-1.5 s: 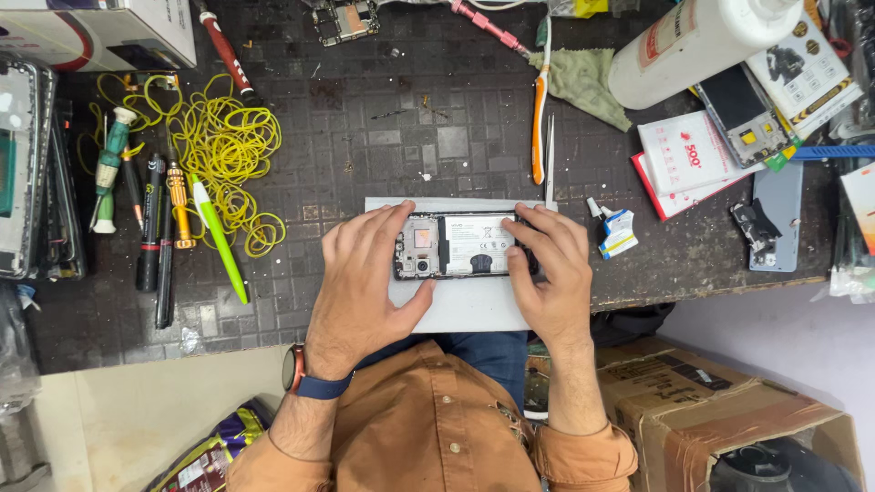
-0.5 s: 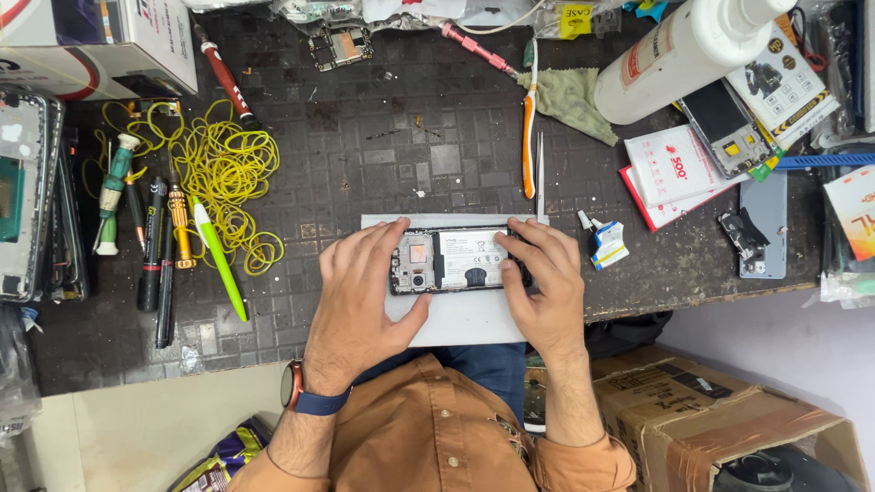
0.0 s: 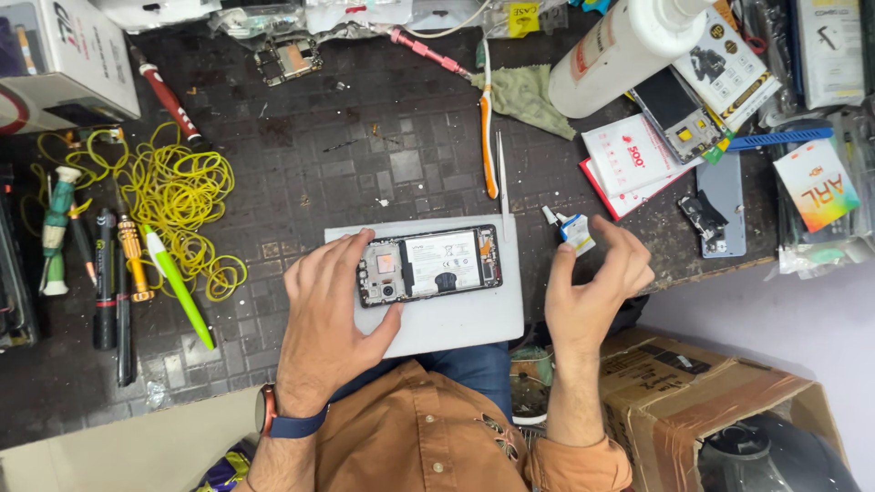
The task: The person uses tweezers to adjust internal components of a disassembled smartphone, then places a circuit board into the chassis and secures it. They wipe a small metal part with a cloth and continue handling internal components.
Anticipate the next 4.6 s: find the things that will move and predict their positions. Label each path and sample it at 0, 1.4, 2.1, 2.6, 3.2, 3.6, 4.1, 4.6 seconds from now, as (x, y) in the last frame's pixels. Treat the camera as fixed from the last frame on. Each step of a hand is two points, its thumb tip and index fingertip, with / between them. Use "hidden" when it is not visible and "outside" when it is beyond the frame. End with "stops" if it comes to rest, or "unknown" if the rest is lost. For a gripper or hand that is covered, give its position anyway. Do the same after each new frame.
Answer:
small white and blue glue tube: (576, 234) (460, 259) (431, 274) (428, 274) (426, 272) (426, 270) (495, 273) (841, 325)
left hand: (396, 309)/(363, 231) (393, 310)/(388, 275) (390, 311)/(386, 302) (390, 312)/(387, 305) stops
right hand: (567, 252)/(597, 222) (449, 263)/(443, 251) (422, 279)/(416, 276) (413, 277)/(413, 275) (414, 275)/(418, 273) (415, 274)/(419, 266) (482, 269)/(474, 268) outside/(869, 302)

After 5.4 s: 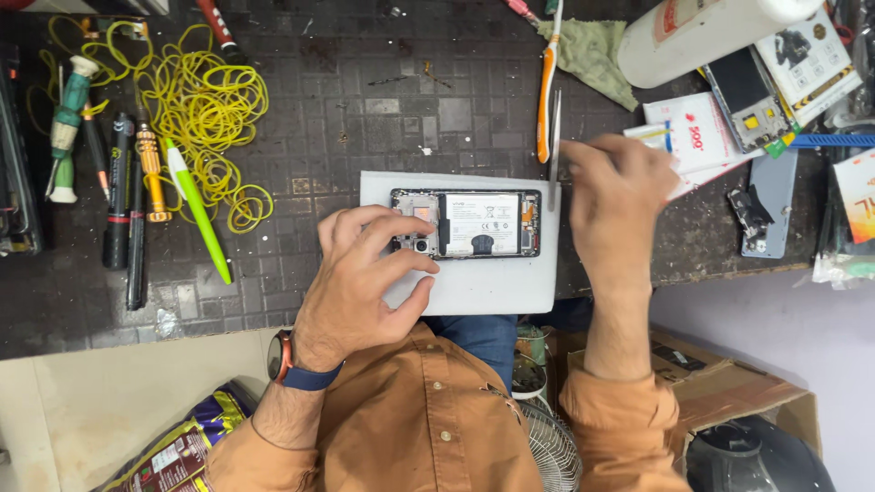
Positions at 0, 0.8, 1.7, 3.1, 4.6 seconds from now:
metal tweezers: (555, 148) (545, 164) (643, 145) (498, 269) (506, 239)
orange and white toothbrush: (548, 67) (527, 53) (511, 65) stops
left hand: (427, 282)/(426, 274) (422, 284)/(426, 257) (423, 277)/(382, 191) (404, 272)/(393, 267) (288, 221)/(292, 238)
right hand: (581, 173)/(566, 149) (552, 177)/(529, 127) (628, 113)/(635, 107) (483, 274)/(496, 259) (490, 239)/(502, 235)

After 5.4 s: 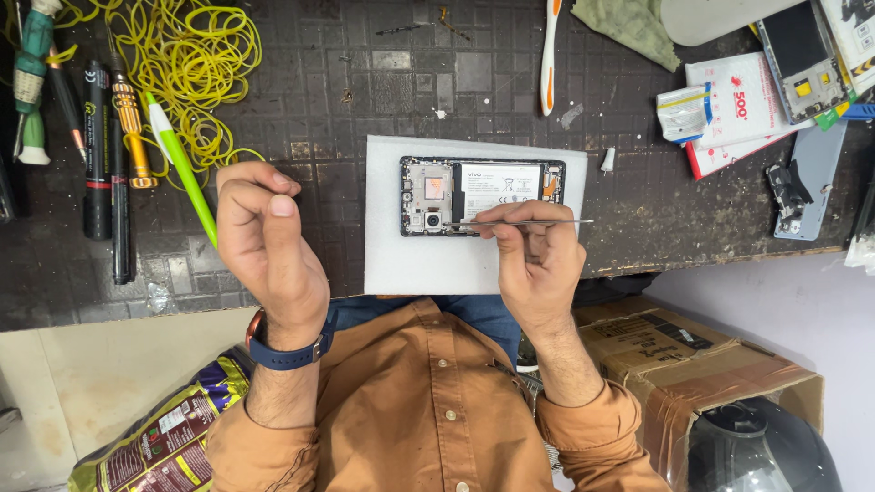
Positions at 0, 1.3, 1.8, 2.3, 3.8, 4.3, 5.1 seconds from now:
metal tweezers: (522, 223) (519, 223) (521, 230) (520, 235) (561, 232) (608, 310) (613, 284)
left hand: (287, 195)/(291, 217) (286, 196)/(290, 215) (283, 195)/(287, 214) (283, 195)/(287, 214) (282, 196)/(287, 210) (477, 324)/(467, 299) (201, 293)/(225, 299)
right hand: (501, 222)/(514, 218) (498, 222)/(515, 218) (498, 228)/(517, 222) (495, 232)/(512, 223) (540, 233)/(564, 220) (599, 318)/(609, 301) (605, 284)/(615, 269)

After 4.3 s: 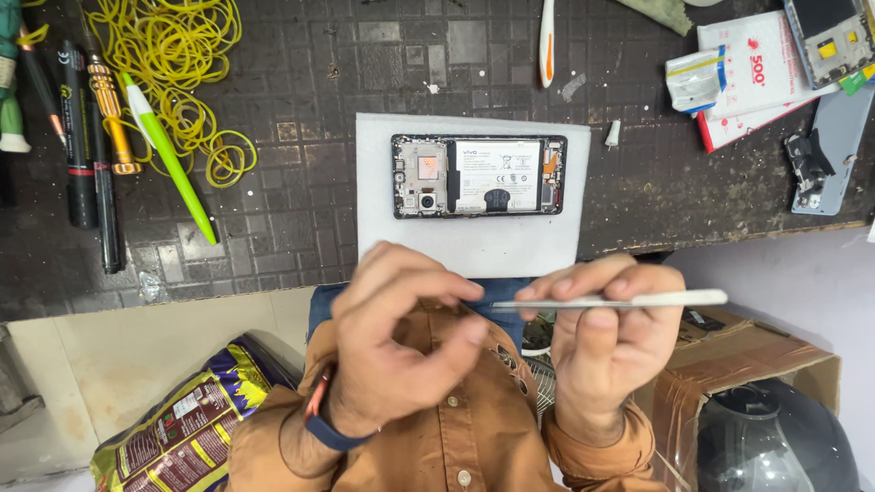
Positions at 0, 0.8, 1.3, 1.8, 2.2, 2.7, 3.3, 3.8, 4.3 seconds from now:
metal tweezers: (611, 301) (618, 273) (536, 239) (527, 234) (526, 219) (525, 215) stops
left hand: (472, 317)/(461, 291) (180, 291)/(208, 295) (255, 226)/(248, 232) (340, 234)/(339, 234) (432, 272)/(444, 239) (447, 265)/(443, 221) (446, 262)/(433, 220) (429, 249)/(424, 206) (431, 246)/(426, 205)
right hand: (601, 310)/(612, 291) (609, 273)/(620, 257) (519, 242)/(541, 226) (506, 234)/(529, 220) (511, 216)/(530, 209) (510, 215)/(528, 206) (510, 204)/(528, 195) stops

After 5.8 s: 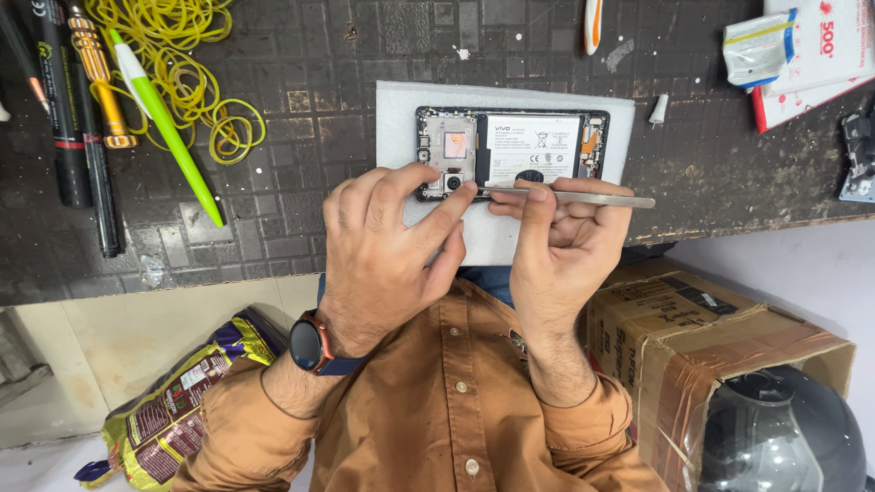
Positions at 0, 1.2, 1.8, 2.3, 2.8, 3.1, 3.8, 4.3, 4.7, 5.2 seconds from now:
metal tweezers: (565, 195) (565, 165) (554, 136) (546, 125) (547, 122) (546, 119) (546, 118) (548, 116) (557, 123) (554, 126)
right hand: (538, 187)/(563, 183) (540, 163)/(564, 151) (530, 145)/(546, 123) (522, 135)/(533, 112) (522, 131)/(537, 111) (521, 129)/(534, 106) (522, 127)/(533, 106) (524, 127)/(536, 104) (537, 131)/(553, 117) (532, 132)/(546, 115)

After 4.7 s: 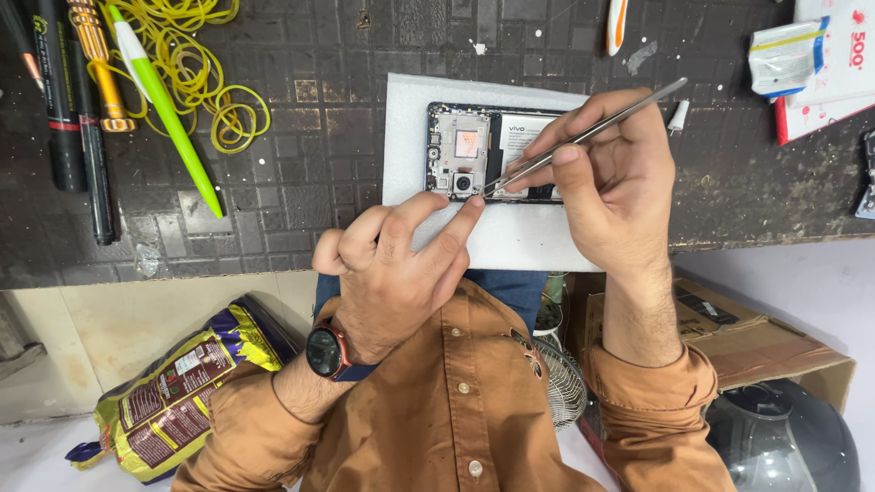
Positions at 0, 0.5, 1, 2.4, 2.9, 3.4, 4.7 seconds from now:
metal tweezers: (582, 135) (579, 138) (581, 149) (594, 184) (603, 178) (584, 164) (584, 186)
left hand: (455, 231)/(478, 202) (455, 233)/(476, 202) (456, 230)/(475, 199) (447, 228)/(473, 195) (453, 247)/(468, 205) (471, 248)/(464, 206) (447, 234)/(452, 210)
right hand: (561, 143)/(578, 129) (555, 143)/(570, 126) (565, 145)/(581, 137) (567, 178)/(593, 177) (574, 172)/(599, 171) (555, 167)/(574, 154) (545, 182)/(573, 172)

